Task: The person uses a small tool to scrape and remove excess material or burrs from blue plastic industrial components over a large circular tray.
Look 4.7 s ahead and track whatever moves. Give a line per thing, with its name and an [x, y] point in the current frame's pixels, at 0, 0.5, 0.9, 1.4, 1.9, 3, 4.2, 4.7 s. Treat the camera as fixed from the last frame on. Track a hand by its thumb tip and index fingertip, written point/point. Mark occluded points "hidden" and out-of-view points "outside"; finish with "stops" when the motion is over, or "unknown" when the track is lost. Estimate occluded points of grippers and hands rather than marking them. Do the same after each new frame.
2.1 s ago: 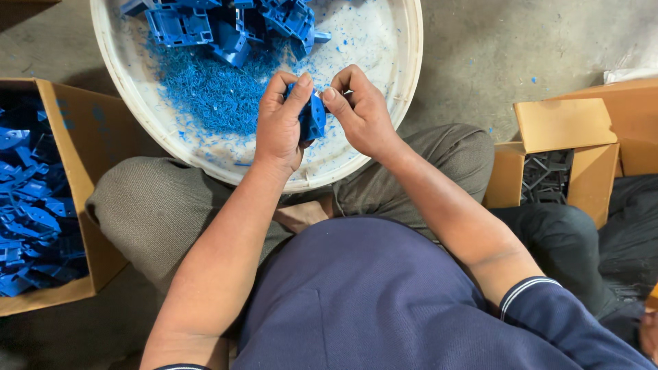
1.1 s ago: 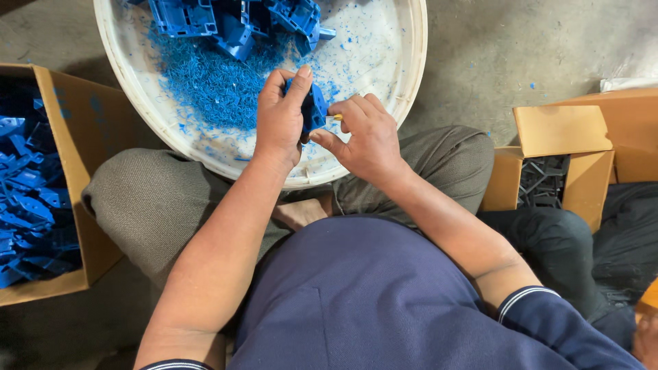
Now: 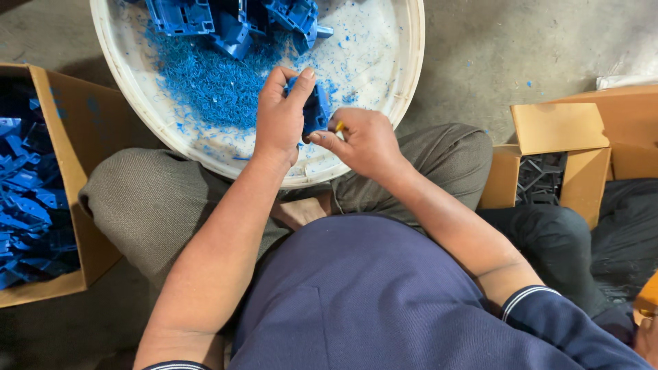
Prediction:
yellow utility knife: [339, 126] [334, 119] [334, 125] [344, 113] [351, 110] [342, 120] [348, 111] [343, 110]
left hand: [310, 71]/[304, 86] [296, 66]/[302, 87] [297, 68]/[300, 89] [304, 71]/[293, 90] [323, 79]/[317, 86] [324, 87]/[313, 98] [308, 78]/[314, 95] [309, 79]/[314, 96]
right hand: [314, 141]/[336, 132] [310, 137]/[335, 118] [315, 133]/[337, 130] [322, 117]/[330, 118] [326, 131]/[339, 107] [312, 149]/[342, 120] [317, 135]/[342, 110] [313, 131]/[341, 108]

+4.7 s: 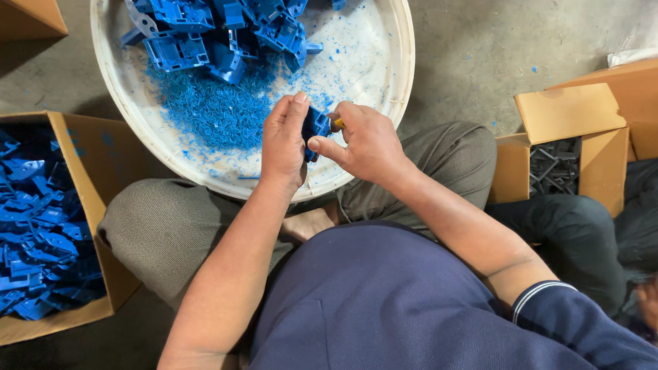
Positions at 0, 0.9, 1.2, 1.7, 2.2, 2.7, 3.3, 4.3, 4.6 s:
blue plastic housing: [314, 129] [312, 119] [316, 120] [316, 115] [308, 110] [311, 108] [311, 116] [314, 130] [315, 129]
left hand: [301, 97]/[308, 112] [294, 94]/[301, 115] [300, 94]/[305, 109] [300, 94]/[304, 108] [305, 105]/[299, 106] [310, 113]/[302, 111] [300, 94]/[302, 109] [311, 96]/[309, 118] [312, 95]/[309, 116]
right hand: [309, 146]/[335, 120] [309, 142]/[333, 115] [310, 142]/[338, 125] [312, 139]/[339, 139] [312, 141]/[333, 128] [313, 137]/[340, 137] [315, 141]/[335, 126] [306, 167]/[333, 122] [306, 164]/[332, 124]

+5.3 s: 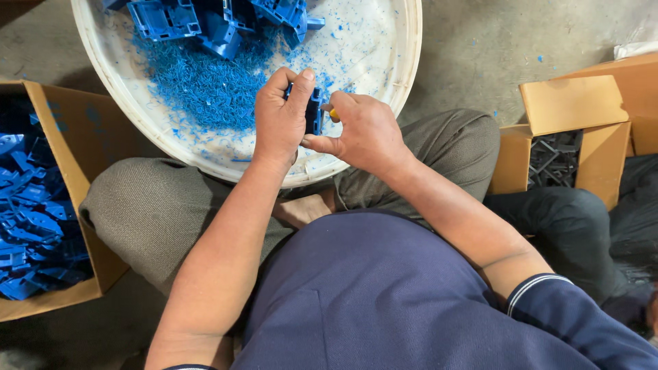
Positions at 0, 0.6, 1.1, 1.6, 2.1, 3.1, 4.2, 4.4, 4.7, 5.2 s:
blue plastic housing: [311, 111] [312, 109] [310, 109] [309, 110] [306, 109] [302, 95] [305, 107] [302, 104] stops
yellow utility knife: [334, 113] [334, 112] [333, 113] [330, 114] [329, 123] [334, 110] [321, 81] [321, 94] [330, 124] [327, 106]
left hand: [310, 73]/[304, 99] [308, 72]/[303, 99] [304, 70]/[300, 99] [304, 70]/[301, 98] [297, 69]/[294, 96] [269, 68]/[281, 79] [295, 68]/[291, 86] [292, 66]/[287, 85] [282, 61]/[279, 85] [283, 61]/[282, 82]
right hand: [303, 146]/[332, 109] [302, 145]/[332, 109] [302, 148]/[330, 110] [300, 150]/[328, 109] [300, 147]/[333, 124] [306, 119]/[335, 118] [318, 77]/[330, 81] [320, 92]/[330, 97] [318, 132]/[325, 122] [301, 132]/[322, 105]

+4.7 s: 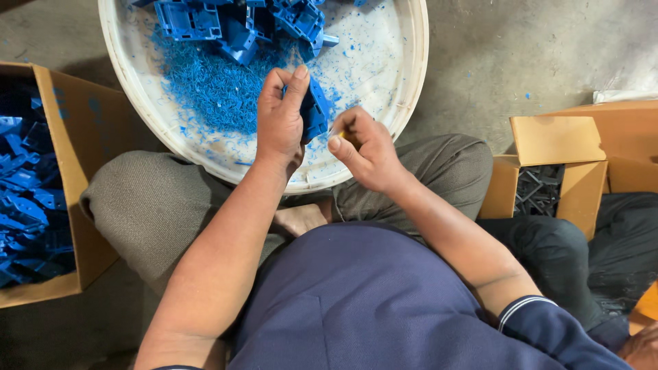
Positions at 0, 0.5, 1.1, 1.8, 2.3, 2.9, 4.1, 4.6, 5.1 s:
blue plastic housing: [314, 109] [316, 111] [316, 112] [317, 113] [318, 112] [319, 116] [324, 124] [318, 111] [337, 117]
yellow utility knife: [341, 135] [339, 118] [339, 119] [339, 120] [338, 125] [347, 120] [356, 128] [354, 127] [360, 117]
left hand: [301, 72]/[296, 94] [301, 72]/[298, 92] [303, 73]/[299, 94] [303, 73]/[299, 96] [308, 75]/[300, 96] [311, 76]/[302, 98] [327, 90]/[318, 109] [310, 73]/[304, 98] [328, 94]/[322, 102]
right hand: [330, 141]/[336, 133] [312, 140]/[334, 117] [314, 142]/[336, 118] [314, 141]/[336, 120] [313, 140]/[335, 122] [311, 149]/[335, 117] [336, 138]/[333, 133] [326, 147]/[342, 126] [337, 114]/[353, 115]

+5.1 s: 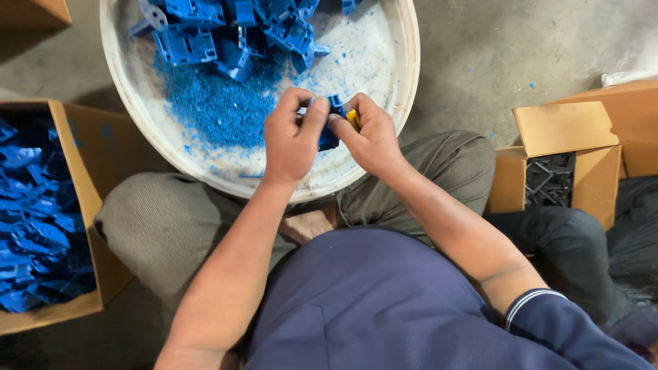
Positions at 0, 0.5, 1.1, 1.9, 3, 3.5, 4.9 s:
blue plastic housing: [329, 121] [287, 101] [282, 103] [288, 101] [289, 100] [286, 91] [290, 106]
yellow utility knife: [353, 119] [351, 157] [324, 133] [310, 132] [321, 122] [319, 121] [302, 146]
left hand: [317, 100]/[313, 108] [265, 80]/[277, 87] [270, 74]/[269, 78] [273, 79]/[269, 86] [273, 78]/[269, 89] [290, 75]/[280, 64] [280, 84]/[273, 97]
right hand: [330, 118]/[345, 117] [351, 137]/[332, 123] [334, 150]/[321, 130] [321, 152]/[315, 136] [330, 140]/[327, 120] [331, 141]/[323, 121] [312, 159]/[301, 159]

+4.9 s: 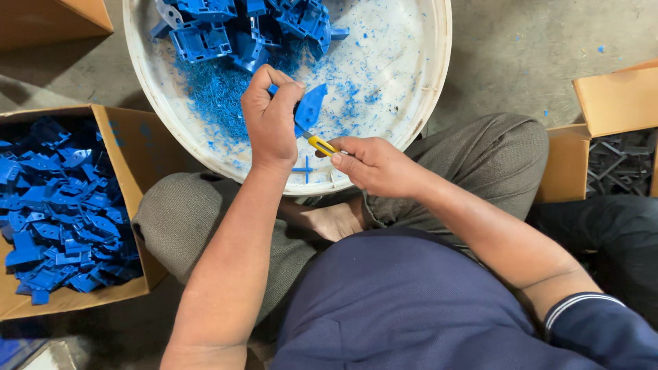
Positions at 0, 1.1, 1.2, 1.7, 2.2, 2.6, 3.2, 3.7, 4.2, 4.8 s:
blue plastic housing: [307, 107] [311, 108] [311, 108] [310, 105] [311, 110] [339, 99] [328, 122] [330, 126] [330, 125] [330, 119]
yellow utility knife: [323, 146] [327, 140] [334, 131] [335, 131] [342, 135] [368, 80] [358, 137] [349, 141] [348, 142] [345, 133]
left hand: [297, 85]/[290, 99] [298, 86]/[292, 100] [298, 86]/[292, 100] [297, 85]/[291, 98] [299, 85]/[293, 96] [337, 91]/[341, 85] [354, 160]/[343, 110] [350, 161]/[347, 121] [354, 158]/[345, 123] [362, 146]/[343, 115]
right hand: [333, 159]/[323, 159] [340, 159]/[335, 134] [344, 149]/[339, 125] [344, 148]/[339, 123] [351, 153]/[349, 136] [357, 102]/[362, 116] [369, 146]/[363, 129] [360, 151]/[360, 135] [363, 151]/[357, 134] [361, 144]/[358, 127]

